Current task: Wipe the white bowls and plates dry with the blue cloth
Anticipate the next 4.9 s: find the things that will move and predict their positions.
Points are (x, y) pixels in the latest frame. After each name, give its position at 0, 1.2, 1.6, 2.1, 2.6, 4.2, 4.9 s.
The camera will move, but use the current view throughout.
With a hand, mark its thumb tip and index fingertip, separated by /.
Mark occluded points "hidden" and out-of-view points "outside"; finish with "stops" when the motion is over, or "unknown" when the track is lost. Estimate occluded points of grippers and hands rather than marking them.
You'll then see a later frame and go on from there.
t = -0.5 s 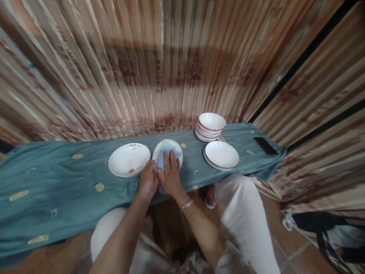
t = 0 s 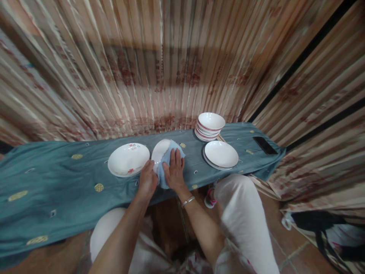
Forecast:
blue cloth: (169, 158) (167, 164) (167, 154) (167, 154) (168, 157) (194, 194) (218, 199)
white floral plate: (167, 158) (169, 157) (170, 156) (170, 157) (168, 159) (194, 165) (210, 164)
right hand: (164, 163)/(173, 150) (160, 182)/(167, 164) (159, 170)/(161, 154) (166, 153)/(166, 141) (175, 147)/(174, 138) (201, 167)/(186, 171) (219, 177)/(213, 181)

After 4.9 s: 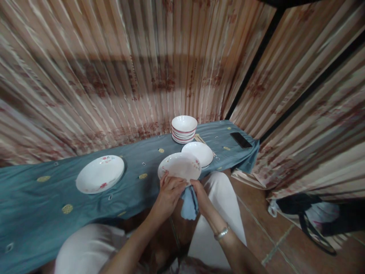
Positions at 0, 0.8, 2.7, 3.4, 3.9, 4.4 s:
blue cloth: (189, 202) (199, 182) (151, 217) (140, 184) stops
white floral plate: (180, 168) (197, 155) stops
left hand: (180, 189)/(190, 185) (196, 167)/(202, 169) unknown
right hand: (189, 180)/(185, 184) (204, 161)/(196, 161) (149, 195)/(147, 202) (122, 171)/(131, 175) (125, 172)/(130, 175) (129, 169)/(130, 176)

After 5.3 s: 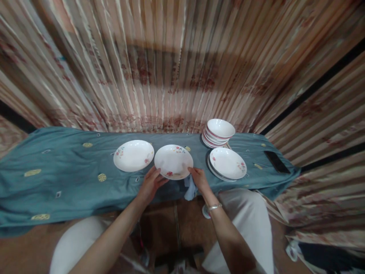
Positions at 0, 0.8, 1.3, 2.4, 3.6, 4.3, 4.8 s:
blue cloth: hidden (179, 164) (182, 161) (167, 164) (187, 165) (178, 159) (172, 166)

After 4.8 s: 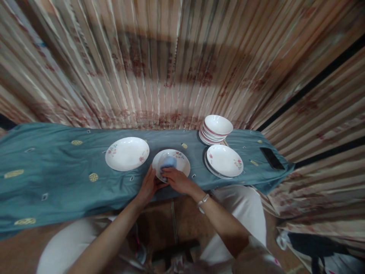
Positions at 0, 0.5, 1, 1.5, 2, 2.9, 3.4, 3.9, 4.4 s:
blue cloth: (168, 164) (178, 167) (186, 158) (178, 156) (170, 153) (159, 161) (158, 176) (173, 177) (185, 171)
right hand: (167, 179)/(159, 176) (177, 180)/(171, 181) (183, 172)/(180, 173) (177, 162)/(174, 152) (170, 156)/(167, 148) (157, 169)/(150, 163) (161, 180)/(155, 176) (175, 186)/(168, 184) (186, 181)/(181, 181)

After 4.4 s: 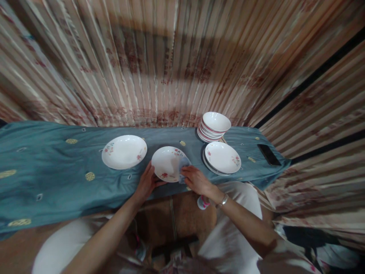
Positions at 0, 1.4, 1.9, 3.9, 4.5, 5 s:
blue cloth: (184, 168) (166, 151) (157, 156) (180, 159) (171, 155) (158, 158)
right hand: (184, 178)/(179, 178) (168, 156)/(163, 155) (159, 163)/(153, 163) (181, 166)/(182, 167) (174, 162)/(170, 163) (159, 169)/(151, 161)

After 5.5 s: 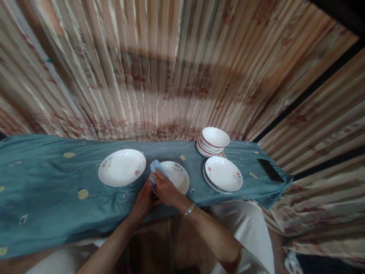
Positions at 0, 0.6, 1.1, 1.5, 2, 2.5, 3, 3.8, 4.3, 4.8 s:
blue cloth: (156, 170) (165, 164) (183, 169) (185, 182) (160, 186) (155, 176) (157, 173) (170, 190) (179, 178) (172, 176)
left hand: (154, 183)/(152, 175) (155, 182)/(152, 175) (155, 182)/(154, 174) (156, 181)/(155, 174) (150, 179)/(158, 176) (150, 179)/(161, 177) (150, 179)/(162, 179) (159, 183)/(156, 174) stops
right hand: (156, 186)/(150, 173) (168, 172)/(162, 162) (186, 179)/(181, 168) (187, 195)/(179, 186) (163, 200)/(156, 189) (152, 181)/(150, 177) (156, 173)/(158, 164) (177, 197)/(166, 192) (179, 187)/(173, 180) (172, 178)/(165, 173)

